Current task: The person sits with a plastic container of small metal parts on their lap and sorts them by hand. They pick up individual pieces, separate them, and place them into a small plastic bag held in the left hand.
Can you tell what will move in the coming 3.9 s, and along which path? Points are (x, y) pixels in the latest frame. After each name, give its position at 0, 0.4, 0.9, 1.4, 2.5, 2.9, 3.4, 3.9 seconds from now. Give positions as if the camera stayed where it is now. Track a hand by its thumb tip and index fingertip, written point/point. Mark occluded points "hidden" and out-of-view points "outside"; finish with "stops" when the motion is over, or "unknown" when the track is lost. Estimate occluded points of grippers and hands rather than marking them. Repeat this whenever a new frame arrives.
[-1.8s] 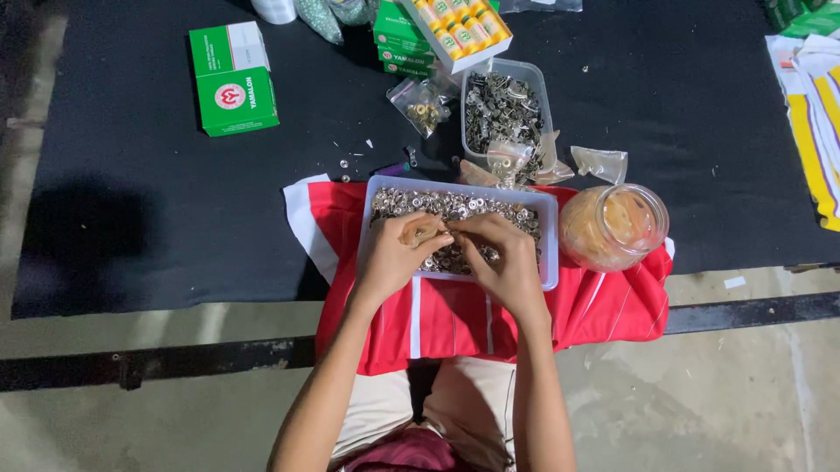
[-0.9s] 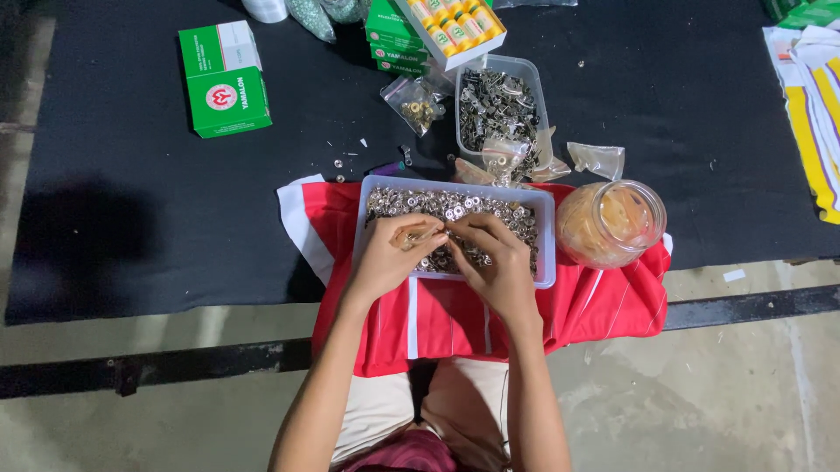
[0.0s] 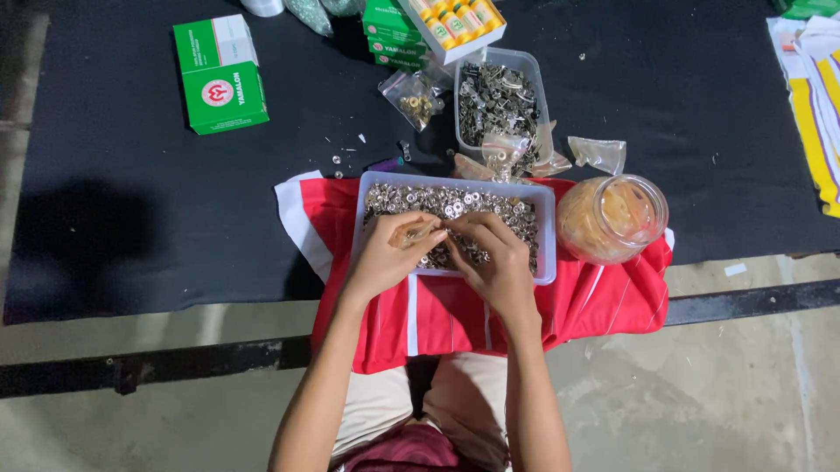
small clear plastic zip bag: (412, 235) (415, 238) (416, 242) (418, 240) (425, 238) (408, 213) (432, 209) (421, 215)
left hand: (446, 237)/(449, 225) (448, 240)/(453, 228) (443, 244)/(449, 234) (440, 249)/(439, 234) (451, 251)/(431, 245) (417, 218)/(414, 209) (444, 211)/(443, 207) (440, 232)/(437, 204)
right hand: (446, 238)/(444, 226) (446, 239)/(447, 227) (443, 243)/(443, 234) (440, 248)/(442, 240) (438, 249)/(435, 245) (458, 239)/(479, 215) (439, 252)/(453, 212) (450, 242)/(457, 212)

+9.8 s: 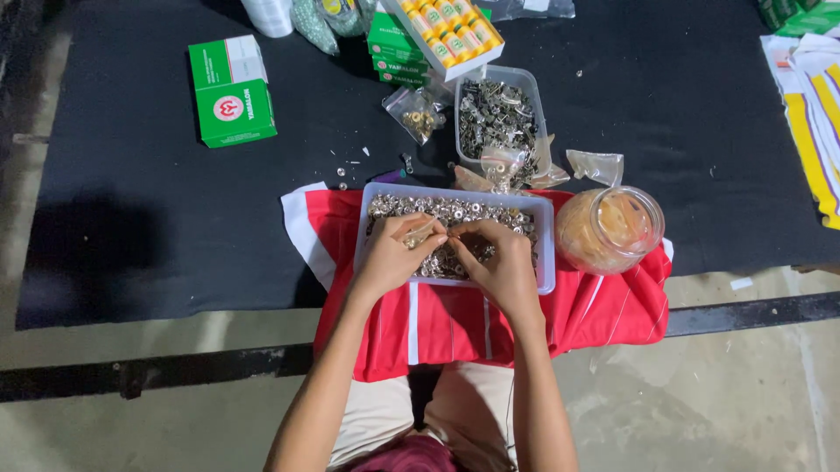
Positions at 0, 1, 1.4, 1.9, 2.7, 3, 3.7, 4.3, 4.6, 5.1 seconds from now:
left hand: (441, 240)/(445, 229) (450, 249)/(438, 246) (443, 259)/(443, 247) (436, 250)/(447, 229) (438, 216)/(447, 217) (445, 231)/(450, 221) (450, 244)/(451, 222) (441, 242)/(448, 231) (441, 234)/(449, 227) (433, 227)/(443, 228)
right hand: (454, 240)/(451, 230) (460, 240)/(467, 237) (430, 253)/(425, 251) (448, 237)/(446, 229) (458, 234)/(462, 211) (463, 241)/(461, 221) (468, 245)/(463, 221) (467, 249)/(462, 223) (467, 245)/(466, 226) (458, 260)/(461, 232)

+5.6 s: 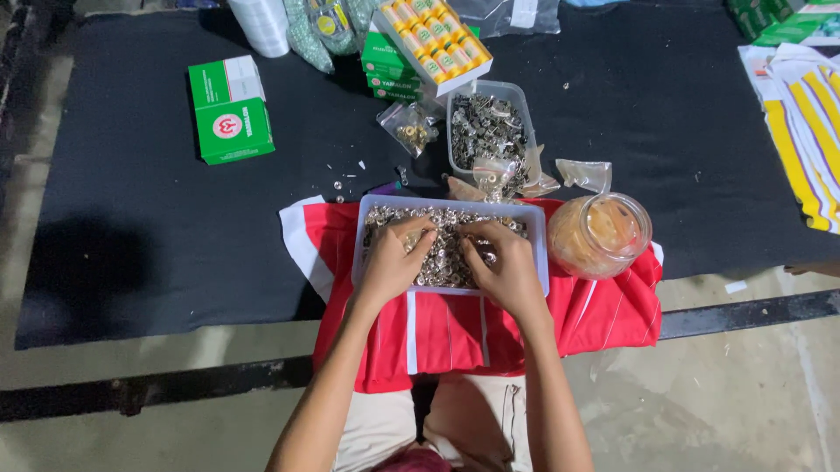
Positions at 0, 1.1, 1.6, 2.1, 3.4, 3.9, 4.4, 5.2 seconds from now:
small clear plastic zip bag: (413, 239) (398, 229) (382, 226) (391, 194) (399, 205) (403, 207) (405, 210) (397, 207)
left hand: (432, 240)/(438, 234) (413, 216)/(423, 205) (385, 213)/(397, 220) (416, 191)/(420, 198) (416, 207)/(420, 194) (418, 212)/(421, 196) (419, 211)/(423, 197) (389, 185)/(415, 196)
right hand: (464, 243)/(457, 234) (428, 283)/(443, 229) (436, 257)/(445, 225) (428, 247)/(420, 240) (431, 238)/(431, 228) (430, 247)/(426, 232) (437, 233)/(439, 229) (404, 259)/(396, 233)

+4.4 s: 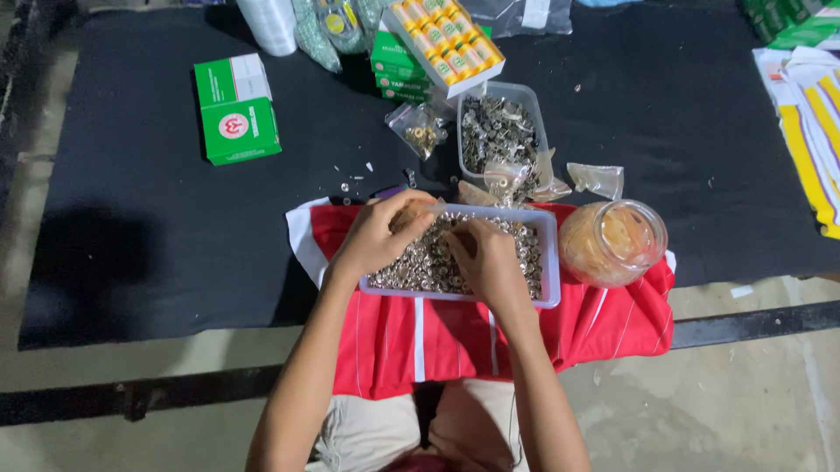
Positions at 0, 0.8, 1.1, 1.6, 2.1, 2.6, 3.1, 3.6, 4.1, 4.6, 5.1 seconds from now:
small clear plastic zip bag: (416, 215) (408, 211) (410, 207) (418, 230) (417, 230) (417, 233) (418, 236) (415, 235) (427, 236) (425, 248) (424, 244)
left hand: (430, 217)/(434, 202) (401, 189)/(426, 201) (410, 195)/(428, 199) (434, 246)/(436, 226) (436, 247)/(440, 225) (438, 244)/(440, 233) (439, 250)/(443, 236) (440, 243)/(441, 238) (442, 256)/(434, 233) (428, 258)/(441, 240) (423, 258)/(433, 240)
right hand: (447, 238)/(449, 234) (413, 265)/(406, 237) (413, 258)/(406, 245) (455, 239)/(444, 222) (455, 234)/(444, 221) (451, 245)/(447, 231) (445, 246)/(444, 232) (449, 244)/(449, 232) (464, 241)/(463, 228) (447, 246)/(445, 240) (426, 259)/(421, 244)

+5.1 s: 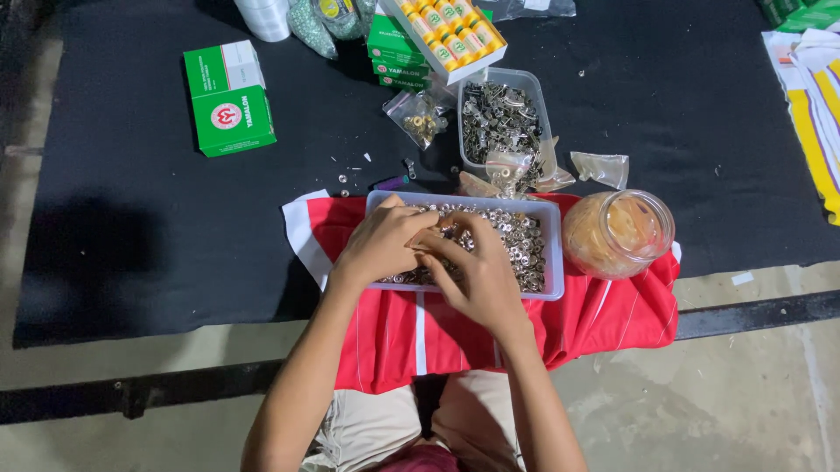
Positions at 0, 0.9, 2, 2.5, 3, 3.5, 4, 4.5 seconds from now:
small clear plastic zip bag: (424, 239) (425, 200) (427, 205) (414, 191) (411, 194) (415, 224) stops
left hand: (423, 253)/(434, 234) (425, 207)/(435, 192) (433, 216)/(435, 194) (400, 190)/(410, 188) (404, 193)/(416, 192) (445, 250)/(420, 212) (437, 248)/(450, 219) (440, 241)/(446, 221)
right hand: (427, 254)/(422, 239) (455, 263)/(454, 247) (459, 246)/(454, 232) (426, 250)/(422, 239) (408, 268)/(406, 258) (447, 238)/(443, 228) (444, 242)/(443, 230) (453, 234)/(449, 226)

